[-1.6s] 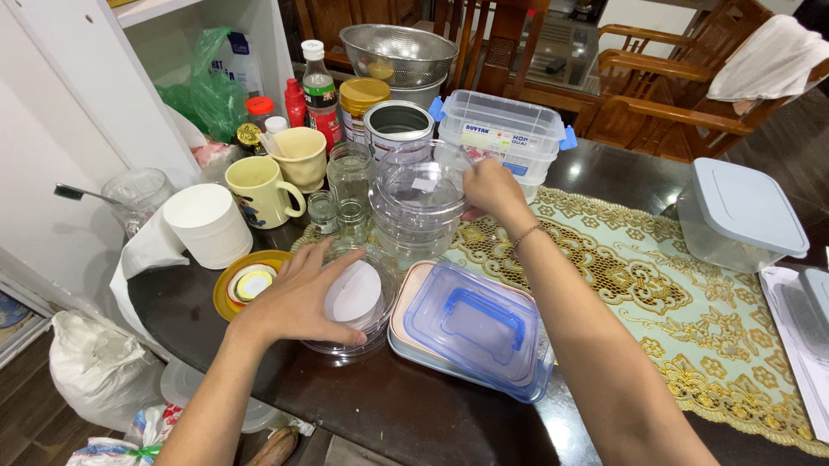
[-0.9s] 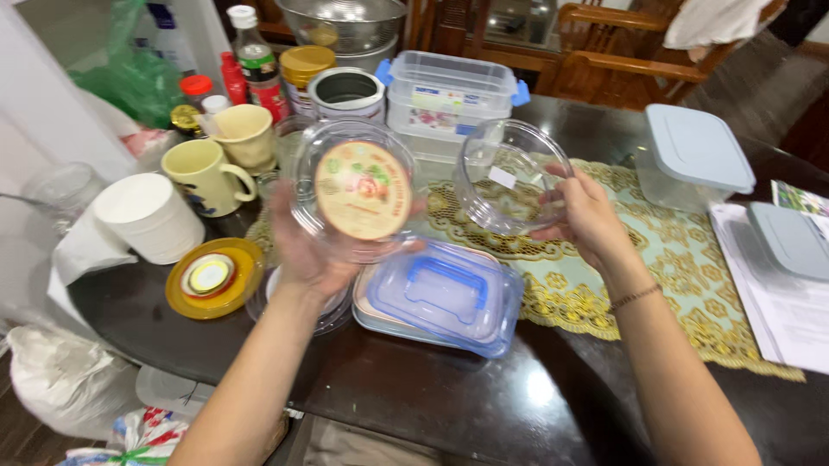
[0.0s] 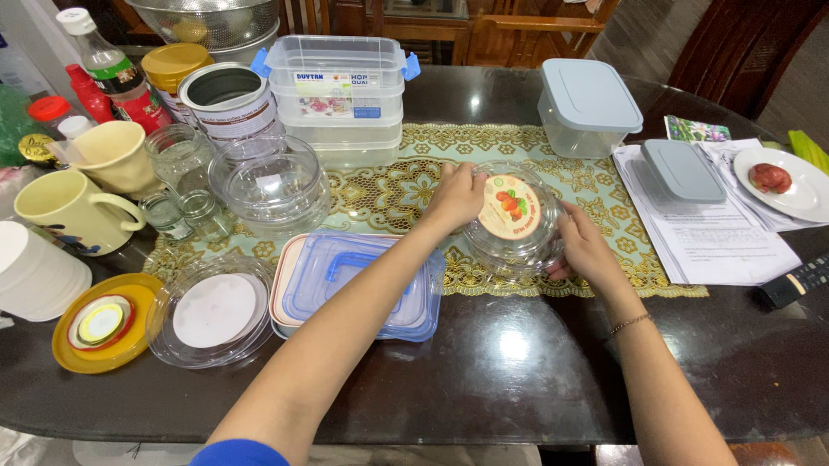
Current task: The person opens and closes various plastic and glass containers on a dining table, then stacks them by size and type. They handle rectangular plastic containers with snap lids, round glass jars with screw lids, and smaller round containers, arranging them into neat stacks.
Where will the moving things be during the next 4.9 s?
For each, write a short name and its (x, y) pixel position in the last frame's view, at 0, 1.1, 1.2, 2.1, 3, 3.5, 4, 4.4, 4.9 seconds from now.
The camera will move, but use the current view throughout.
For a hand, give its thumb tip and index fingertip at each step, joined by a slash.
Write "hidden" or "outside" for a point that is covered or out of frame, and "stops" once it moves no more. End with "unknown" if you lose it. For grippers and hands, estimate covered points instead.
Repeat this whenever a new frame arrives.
clear round lid with fruit label: (509, 208) (515, 223) (513, 223) (515, 222) (519, 225) (558, 214) (606, 173) stops
clear round plastic container: (512, 236) (511, 246) (509, 246) (511, 251) (512, 246) (553, 232) (599, 196) (595, 185) (592, 186)
left hand: (484, 172)/(475, 165) (509, 203)/(487, 183) (510, 202)/(488, 183) (517, 216)/(524, 187) (530, 219)/(528, 189) (543, 201)/(529, 155) (580, 205)/(563, 175) (588, 195)/(562, 165) (565, 198)/(551, 161)
right hand: (563, 219)/(554, 207) (554, 218)/(551, 211) (554, 220)/(552, 212) (529, 221)/(532, 196) (546, 225)/(542, 227) (599, 214)/(593, 214) (645, 197)/(635, 199) (631, 195)/(633, 191) (633, 193)/(654, 179)

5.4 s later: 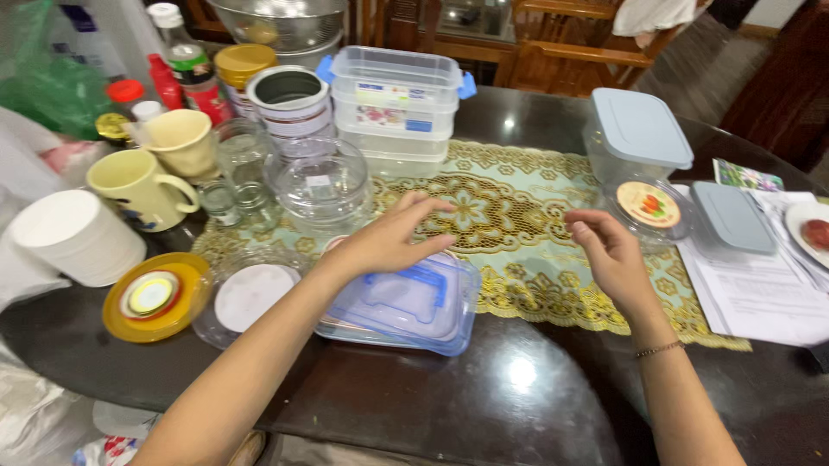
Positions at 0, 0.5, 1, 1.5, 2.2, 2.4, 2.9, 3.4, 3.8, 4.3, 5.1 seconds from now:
clear round lid with fruit label: (254, 296) (254, 296) (254, 296) (254, 296) (254, 296) (254, 296) (254, 296) (260, 303) (262, 296) (276, 255) (441, 249)
clear round plastic container: (317, 181) (317, 181) (318, 179) (323, 177) (324, 178) (325, 178) (346, 188) (405, 240) (426, 277) (421, 280) (439, 279)
left hand: (449, 244)/(453, 207) (308, 225)/(298, 190) (306, 222)/(300, 208) (314, 226)/(309, 211) (317, 228)/(321, 195) (318, 230)/(323, 203) (319, 233)/(315, 196) (267, 357)/(276, 252) (264, 351)/(282, 256) (296, 317)/(305, 215) (420, 306)/(383, 210)
right hand: (578, 227)/(570, 216) (398, 166)/(399, 164) (348, 178)/(360, 168) (353, 173)/(366, 174) (344, 163)/(352, 148) (350, 164)/(352, 149) (377, 182)/(373, 165) (439, 236)/(430, 213) (460, 270)/(450, 245) (459, 272)/(448, 245) (460, 256)/(455, 241)

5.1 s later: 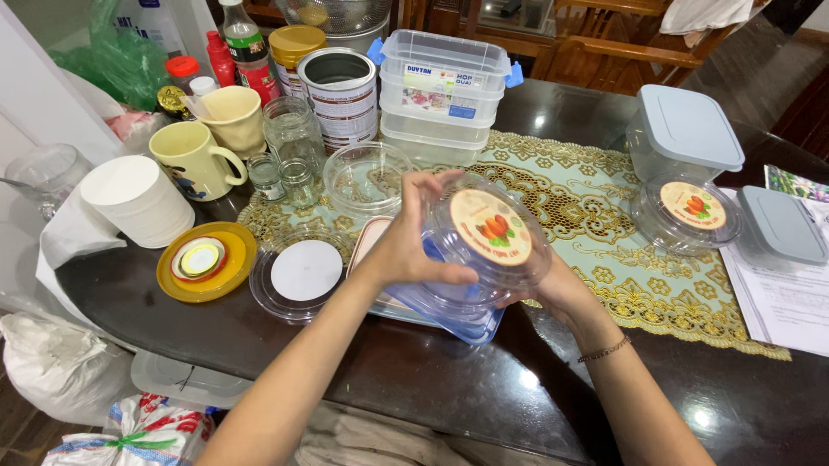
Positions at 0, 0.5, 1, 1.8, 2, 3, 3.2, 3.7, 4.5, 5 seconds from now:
clear round lid with fruit label: (490, 228) (503, 231) (490, 239) (490, 242) (485, 241) (468, 250) (467, 250) (468, 248) (474, 247) (579, 209)
clear round plastic container: (482, 259) (483, 255) (494, 257) (494, 260) (486, 260) (468, 267) (466, 267) (468, 265) (471, 263) (572, 229)
left hand: (474, 278)/(442, 183) (474, 286)/(439, 218) (484, 316)/(491, 224) (482, 314)/(488, 212) (474, 312)/(481, 212) (461, 324)/(467, 238) (458, 326)/(461, 238) (463, 316)/(466, 237) (435, 229)/(427, 205) (541, 177)/(534, 155)
right hand: (508, 236)/(500, 223) (529, 226)/(499, 236) (513, 244)/(528, 200) (523, 237)/(516, 217) (541, 233)/(533, 206) (502, 245)/(506, 215) (500, 245)/(504, 217) (500, 244)/(504, 216) (520, 235)/(510, 222) (631, 210)/(625, 194)

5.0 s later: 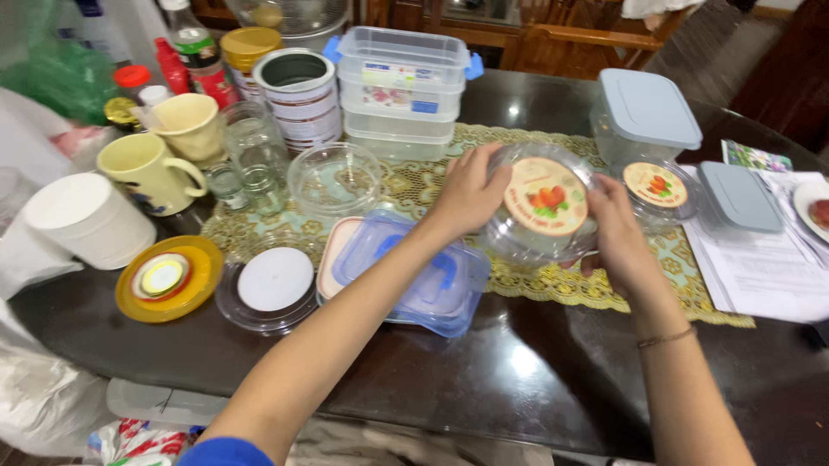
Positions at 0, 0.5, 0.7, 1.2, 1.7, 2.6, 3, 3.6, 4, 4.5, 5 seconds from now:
clear round lid with fruit label: (545, 197) (701, 155) (701, 159) (675, 164) stops
clear round plastic container: (540, 217) (682, 173) (687, 176) (662, 182) stops
clear round lid with fruit label: (275, 280) (275, 280) (275, 280) (275, 280) (275, 280) (275, 280) (275, 280) (277, 281) (278, 282) (265, 267) (241, 159)
clear round plastic container: (334, 180) (334, 180) (334, 180) (334, 180) (334, 180) (334, 180) (334, 180) (334, 180) (333, 183) (337, 156) (376, 159)
left hand: (506, 168)/(499, 146) (664, 148)/(643, 115) (666, 154)/(650, 121) (642, 158)/(622, 129) (644, 152)/(613, 132) (516, 167)/(502, 127) (372, 177)/(362, 149) (293, 349)/(285, 249) (292, 335)/(281, 247) (276, 323)/(262, 227) (123, 176)/(236, 131)
right hand: (594, 195)/(589, 180) (764, 157)/(730, 167) (759, 161)/(731, 171) (726, 163)/(702, 176) (732, 159)/(703, 172) (763, 143)/(755, 137) (587, 118)/(577, 118) (363, 170)/(373, 180) (369, 186)/(370, 186) (376, 153)/(375, 157) (416, 178)/(408, 156)

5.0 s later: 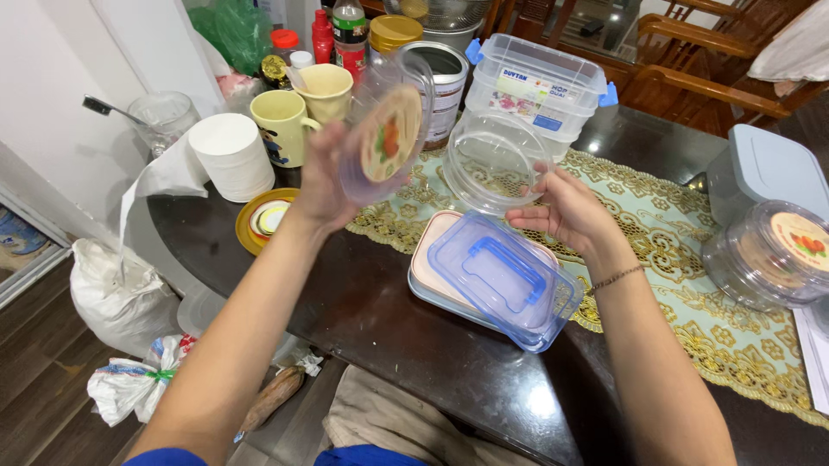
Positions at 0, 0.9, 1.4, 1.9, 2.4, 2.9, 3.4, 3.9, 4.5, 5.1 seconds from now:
clear round lid with fruit label: (389, 132) (535, 174) (535, 189) (557, 183) (568, 182) (572, 181) (574, 198) (573, 197) (576, 196) (598, 182)
clear round plastic container: (497, 162) (530, 207) (532, 213) (554, 207) (561, 206) (567, 201) (569, 210) (568, 209) (572, 208) (592, 198)
left hand: (336, 124)/(406, 107) (509, 158)/(495, 131) (515, 172)/(502, 148) (546, 164)/(527, 140) (555, 166)/(539, 141) (559, 163)/(541, 142) (576, 161)/(569, 151) (570, 160)/(562, 148) (571, 159)/(563, 150) (581, 146)/(573, 139)
right hand: (537, 189)/(528, 166) (569, 225)/(559, 197) (588, 218)/(560, 210) (613, 190)/(598, 177) (621, 180)/(622, 164) (599, 188)/(627, 160) (623, 181)/(613, 169) (627, 174)/(616, 165) (612, 186)/(619, 167) (658, 183)/(650, 160)

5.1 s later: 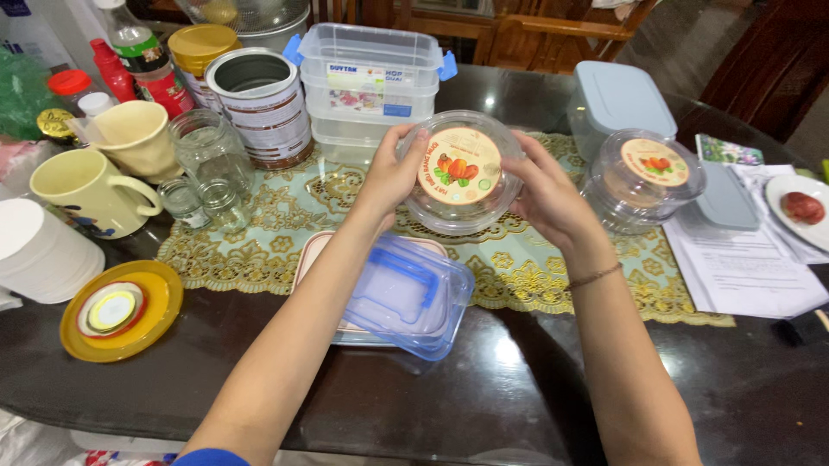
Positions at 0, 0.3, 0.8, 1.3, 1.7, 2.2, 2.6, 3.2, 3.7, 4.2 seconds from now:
clear round lid with fruit label: (460, 166) (582, 129) (713, 106) (685, 134) (682, 133) (687, 140) stops
clear round plastic container: (459, 185) (578, 156) (696, 130) (671, 153) (669, 152) (674, 160) stops
left hand: (429, 135)/(425, 127) (550, 158)/(519, 106) (676, 119)/(647, 80) (654, 150)/(620, 112) (655, 150)/(612, 110) (556, 158)/(546, 124) (408, 243)/(409, 209) (379, 275)/(375, 232) (368, 249)/(361, 212) (355, 196)/(346, 168)
right hand: (509, 156)/(500, 131) (666, 119)/(646, 107) (774, 128)/(802, 114) (726, 151)/(747, 135) (725, 152)/(744, 137) (779, 127)/(808, 101) (590, 170)/(579, 153) (457, 143)/(453, 132) (416, 39)/(440, 59) (426, 49)/(437, 48)

